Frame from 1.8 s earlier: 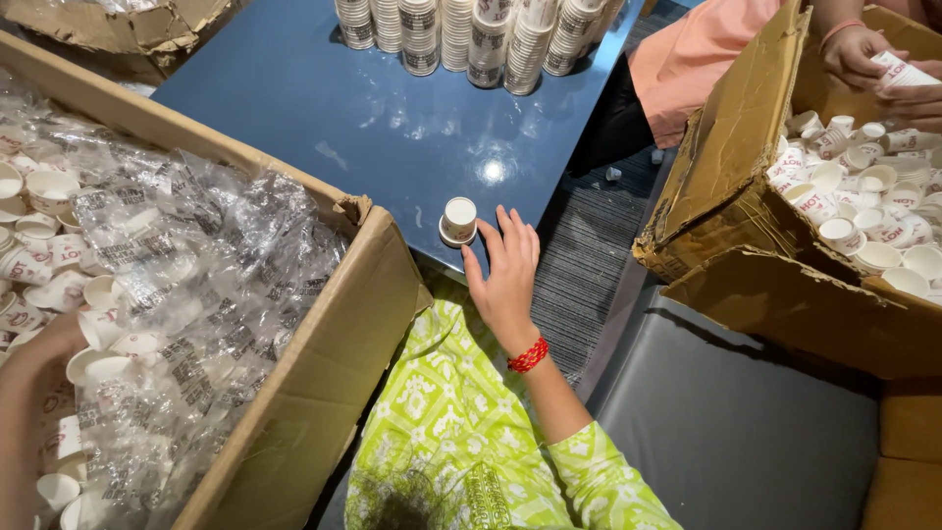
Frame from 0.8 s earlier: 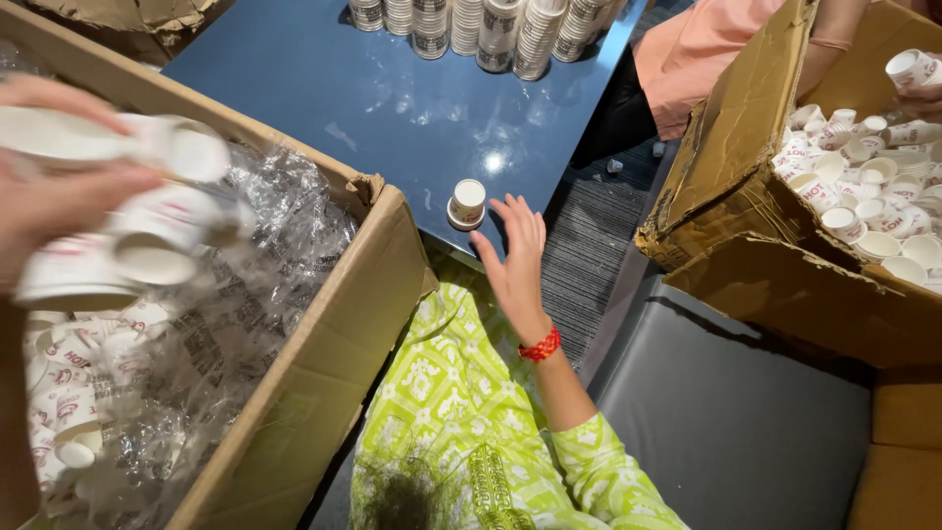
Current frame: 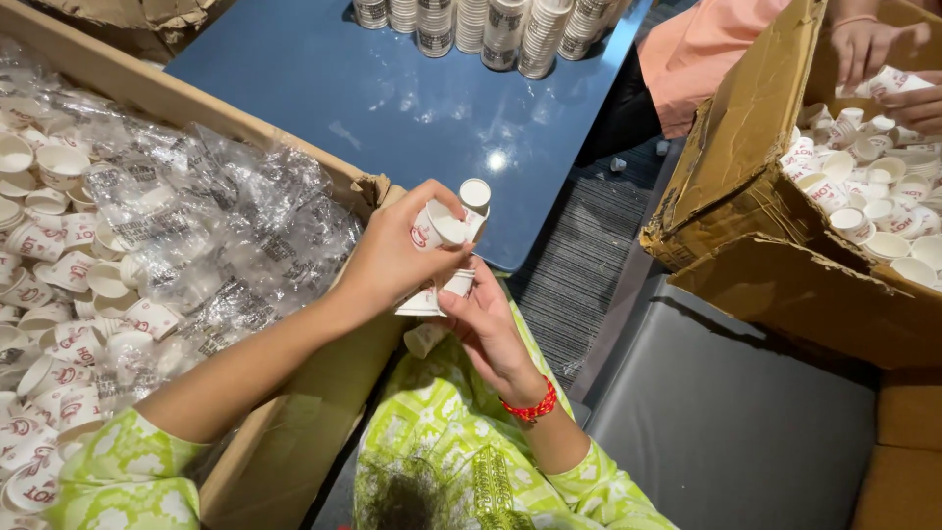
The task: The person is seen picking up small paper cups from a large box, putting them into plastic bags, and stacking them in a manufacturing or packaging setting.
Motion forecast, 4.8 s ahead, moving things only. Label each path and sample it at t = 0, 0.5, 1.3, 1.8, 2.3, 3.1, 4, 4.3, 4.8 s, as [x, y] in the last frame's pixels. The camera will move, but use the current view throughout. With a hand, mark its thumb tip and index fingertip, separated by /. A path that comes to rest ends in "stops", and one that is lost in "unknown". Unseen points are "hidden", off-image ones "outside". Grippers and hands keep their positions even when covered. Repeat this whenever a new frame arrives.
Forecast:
handful of white paper cups: [439, 250] [386, 205] [383, 196] [385, 199] [384, 198] [385, 189] [392, 176] [388, 162] [386, 156]
white printed paper cup: [456, 284] [509, 228] [454, 186] [454, 186] [454, 186] hidden hidden hidden hidden
white printed paper cup: [425, 339] [425, 339] [425, 339] [420, 351] [416, 360] [452, 180] [457, 176] [457, 176] hidden
white printed paper cup: hidden hidden hidden hidden hidden hidden [389, 258] [409, 259] [466, 167]
left hand: [468, 248]/[455, 219] [425, 191]/[398, 166] [419, 178]/[392, 156] [420, 182]/[395, 159] [418, 177]/[393, 156] [419, 166]/[392, 145] [428, 178]/[406, 156] [424, 171]/[400, 149] [420, 160]/[394, 139]
right hand: [443, 293]/[440, 251] [506, 231]/[519, 195] [418, 293]/[429, 289] [394, 371]/[390, 357] [411, 382]/[409, 341] [440, 192]/[447, 152] [383, 280]/[391, 237] [421, 266]/[425, 242] [453, 171]/[470, 136]

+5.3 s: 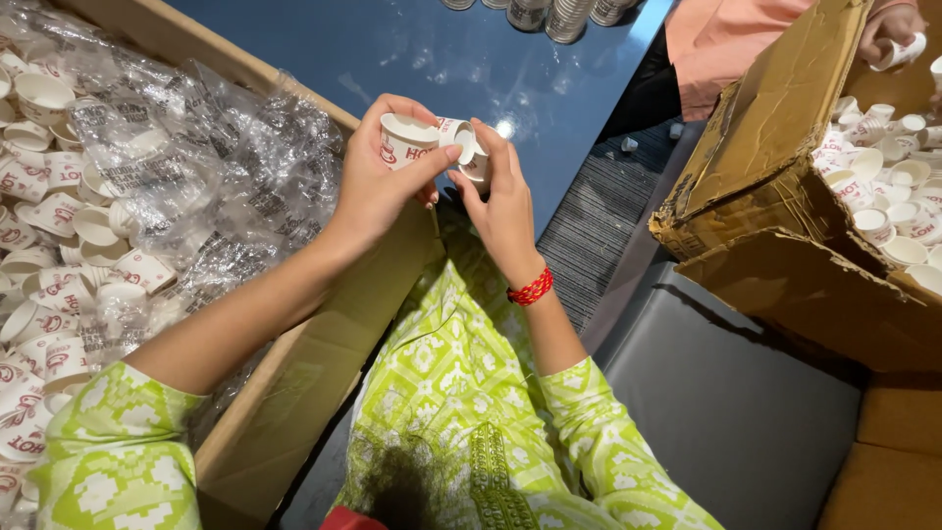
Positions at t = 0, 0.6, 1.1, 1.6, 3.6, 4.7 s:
stack of upside-down paper cups: [479, 177] [479, 177] [479, 177] hidden [457, 151] [479, 143]
handful of white paper cups: [412, 141] [411, 146] [431, 142] [491, 143] hidden hidden
white printed paper cup: [462, 144] [505, 161] [483, 142] hidden hidden hidden
left hand: [452, 150]/[430, 124] [462, 162]/[434, 125] [459, 160]/[439, 115] [474, 170]/[450, 120] unknown
right hand: [458, 172]/[481, 121] [482, 166]/[529, 133] [461, 167]/[500, 113] [471, 154]/[499, 110] [437, 154]/[467, 142] [449, 151]/[480, 143]

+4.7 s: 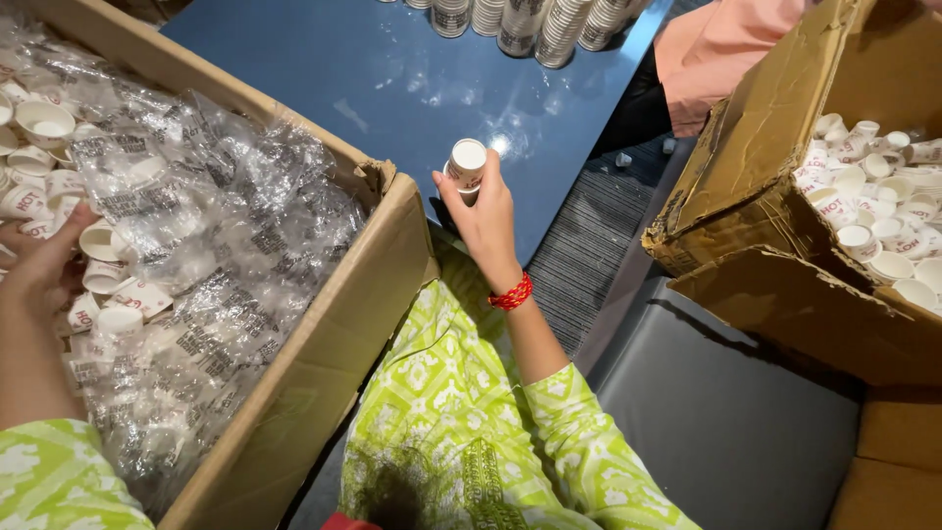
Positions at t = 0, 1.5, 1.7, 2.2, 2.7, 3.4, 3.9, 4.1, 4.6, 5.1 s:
handful of white paper cups: hidden [82, 205] [84, 208] [24, 141] [155, 179] [441, 261] stops
left hand: [92, 214]/[52, 225] [146, 254]/[71, 218] [144, 253]/[80, 225] [89, 207]/[59, 184] unknown
right hand: [437, 174]/[467, 166] [443, 173]/[472, 167] [444, 172]/[473, 167] [445, 170]/[474, 164] [444, 170]/[474, 165] [494, 252]/[498, 210] [475, 266]/[485, 222] [475, 266]/[482, 223] [466, 270]/[480, 223] [472, 269]/[492, 220]

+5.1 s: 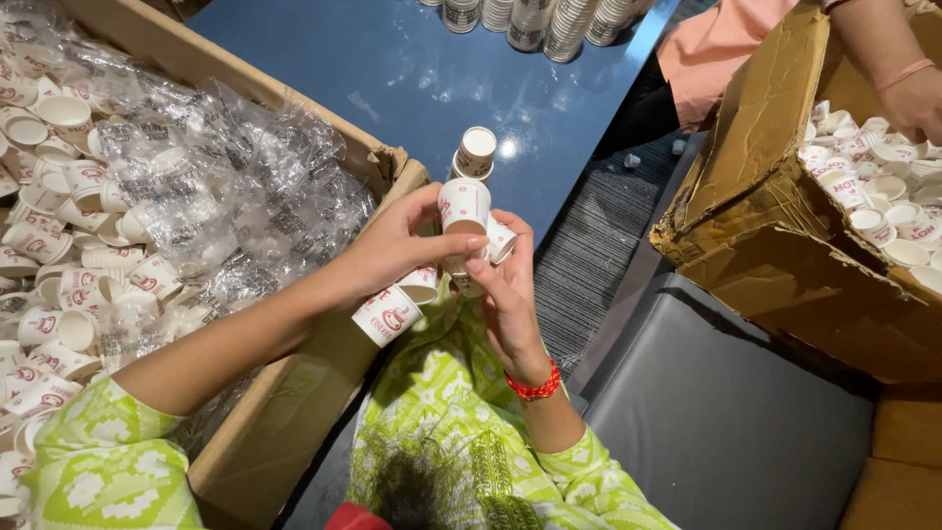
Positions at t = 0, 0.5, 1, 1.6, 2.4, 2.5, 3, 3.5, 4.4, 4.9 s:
handful of white paper cups: [439, 255] [443, 258] [434, 268] [425, 272] [410, 230] [408, 230] [404, 223] [414, 227] [407, 205] [410, 210]
white printed paper cup: hidden [512, 240] [524, 236] [499, 227] [471, 134] stops
white printed paper cup: hidden hidden hidden hidden hidden hidden hidden hidden [525, 202] [531, 123]
left hand: [474, 241]/[476, 214] [482, 247]/[492, 226] [483, 253]/[487, 220] [471, 232]/[463, 240] [414, 153]/[426, 171] [414, 154]/[428, 172] [386, 138]/[417, 170] [408, 144]/[428, 174] [388, 124]/[413, 131] [398, 129]/[433, 130]
right hand: [473, 260]/[492, 214] [493, 256]/[510, 216] [484, 255]/[536, 220] [475, 247]/[506, 213] [466, 143]/[485, 99] [450, 155]/[464, 107] [378, 346]/[378, 332] [376, 377]/[365, 360] [499, 226]/[512, 185] [505, 126]/[542, 90]

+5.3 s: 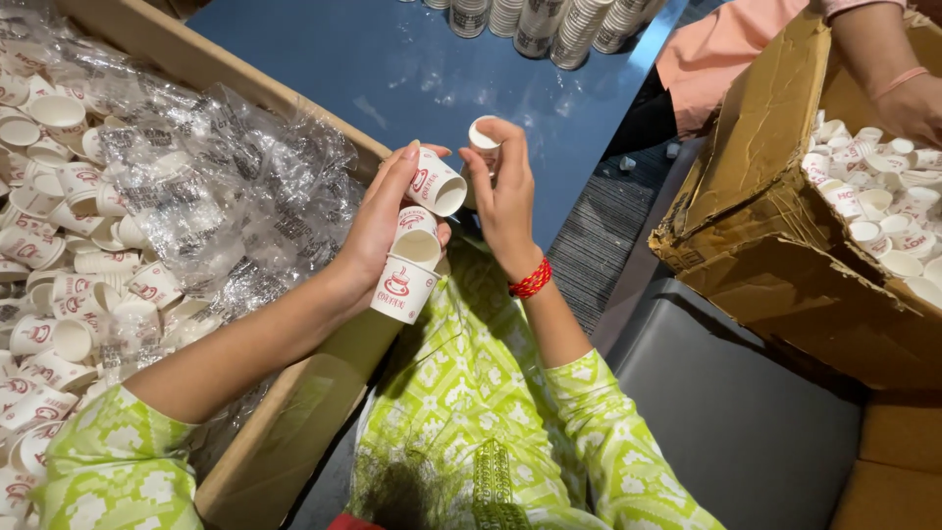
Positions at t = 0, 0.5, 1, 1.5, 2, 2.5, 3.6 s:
handful of white paper cups: [417, 236] [415, 295] [406, 283] [405, 279] [435, 287] [484, 258] [495, 135]
white printed paper cup: hidden hidden [514, 181] [488, 141] [488, 141] [488, 141] hidden
left hand: [409, 148]/[444, 155] [436, 184]/[461, 185] [445, 185]/[473, 190] [441, 180]/[472, 209] [441, 194]/[464, 209] [472, 233]/[467, 223] [460, 214]/[439, 151]
right hand: [467, 152]/[486, 126] [450, 234]/[449, 188] [480, 177]/[527, 149] [476, 169]/[509, 125] [396, 310]/[422, 298] [476, 286]/[485, 239] [465, 146]/[507, 100]

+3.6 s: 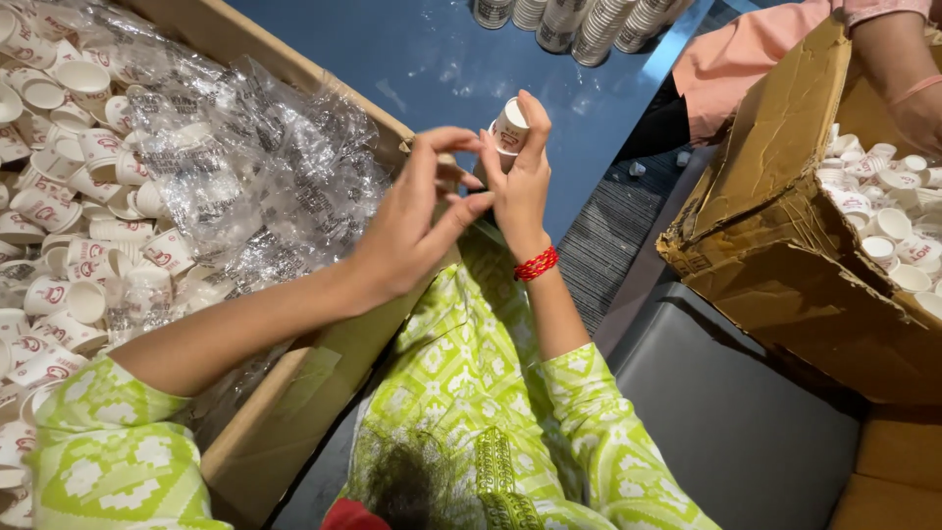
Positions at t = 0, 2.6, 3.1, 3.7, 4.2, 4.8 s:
short stack of nested paper cups: hidden hidden [444, 188] [506, 219] [507, 92] [521, 81]
right hand: [481, 135]/[526, 92] [459, 179]/[510, 133] [443, 278]/[492, 256] [510, 217]/[563, 191] [492, 112]/[515, 44] [505, 97]/[527, 36]

